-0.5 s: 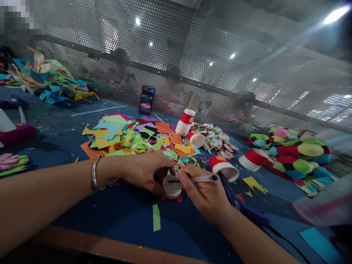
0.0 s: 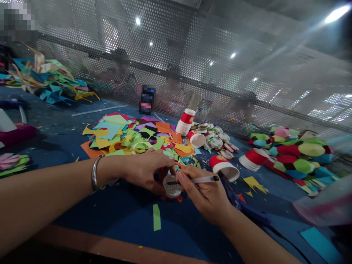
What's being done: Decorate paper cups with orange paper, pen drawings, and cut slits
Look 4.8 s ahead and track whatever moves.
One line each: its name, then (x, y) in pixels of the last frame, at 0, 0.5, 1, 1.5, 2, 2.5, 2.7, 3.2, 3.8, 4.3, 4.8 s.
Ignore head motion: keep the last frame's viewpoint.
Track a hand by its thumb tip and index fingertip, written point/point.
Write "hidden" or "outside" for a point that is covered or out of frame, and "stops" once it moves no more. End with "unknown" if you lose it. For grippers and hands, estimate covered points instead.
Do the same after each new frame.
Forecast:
right hand: (181, 176)/(180, 188) (181, 175)/(181, 188) (180, 174)/(179, 185) (178, 175)/(177, 186) (183, 172)/(179, 180) (182, 173)/(179, 183) (181, 173)/(178, 181) (181, 172)/(180, 183) stops

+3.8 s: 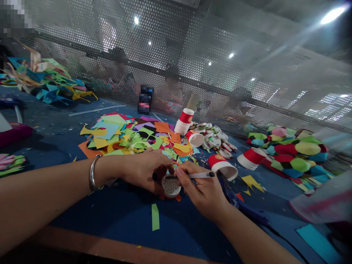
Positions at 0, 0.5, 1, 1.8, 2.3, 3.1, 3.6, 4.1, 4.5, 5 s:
right hand: (179, 172)/(179, 182) (180, 172)/(178, 182) (180, 173)/(180, 184) (181, 171)/(180, 183) (182, 172)/(185, 187) (182, 171)/(184, 184) (183, 170)/(186, 184) (184, 170)/(187, 184) stops

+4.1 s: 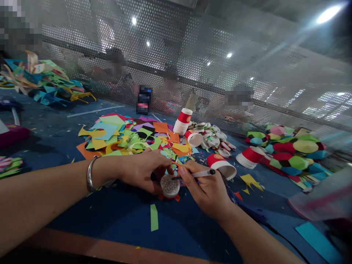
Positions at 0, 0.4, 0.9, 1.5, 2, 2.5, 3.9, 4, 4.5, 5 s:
white pen with black tip and end: (193, 175) (194, 175) (195, 175) (193, 176) (190, 187) (195, 178) stops
right hand: (183, 170)/(185, 184) (183, 170)/(185, 183) (185, 169)/(187, 183) (183, 172)/(183, 182) (179, 182)/(179, 189) (183, 173)/(187, 186) stops

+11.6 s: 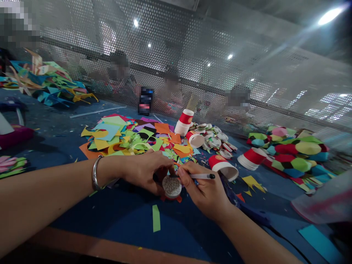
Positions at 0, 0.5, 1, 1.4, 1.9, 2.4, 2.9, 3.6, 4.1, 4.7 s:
white paper cup base with drawn pattern and orange tabs: (172, 186) (172, 186) (172, 187) (172, 186) (172, 187) (172, 187) (194, 196) (194, 192) (194, 199) (193, 191)
white pen with black tip and end: (192, 176) (196, 176) (196, 176) (194, 177) (193, 179) (196, 183) (221, 171) (214, 165) (217, 165) (217, 164)
left hand: (164, 199)/(169, 180) (164, 197)/(171, 179) (164, 197)/(170, 179) (164, 197)/(169, 179) (165, 197)/(169, 179) (164, 198)/(171, 179) (167, 182)/(169, 170) (184, 196)/(186, 195) (180, 199)/(183, 182) (188, 207)/(190, 185)
right hand: (182, 171)/(181, 182) (185, 170)/(185, 183) (184, 171)/(185, 183) (183, 171)/(182, 182) (181, 174)/(178, 181) (183, 178)/(180, 184) (199, 161)/(192, 160) (198, 156)/(193, 161) stops

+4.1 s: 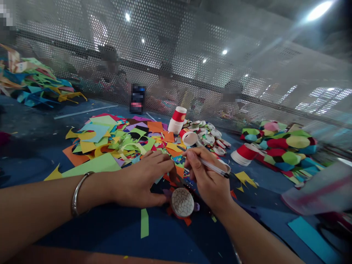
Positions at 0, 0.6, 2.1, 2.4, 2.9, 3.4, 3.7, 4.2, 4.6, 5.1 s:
white paper cup base with drawn pattern and orange tabs: (182, 202) (181, 193) (164, 177) (164, 177) (163, 180) stops
white pen with black tip and end: (206, 164) (206, 163) (205, 169) (199, 171) (191, 172) (188, 171) stops
left hand: (169, 201)/(173, 184) (178, 209)/(180, 186) (160, 192)/(168, 166) (163, 194)/(169, 165) (164, 196)/(170, 166) (166, 200)/(170, 167) (166, 198)/(170, 168) stops
right hand: (190, 155)/(184, 158) (190, 155)/(185, 159) (192, 161)/(189, 173) (186, 164)/(188, 178) (180, 165)/(178, 177) (178, 165)/(178, 179) (178, 165)/(174, 176) stops

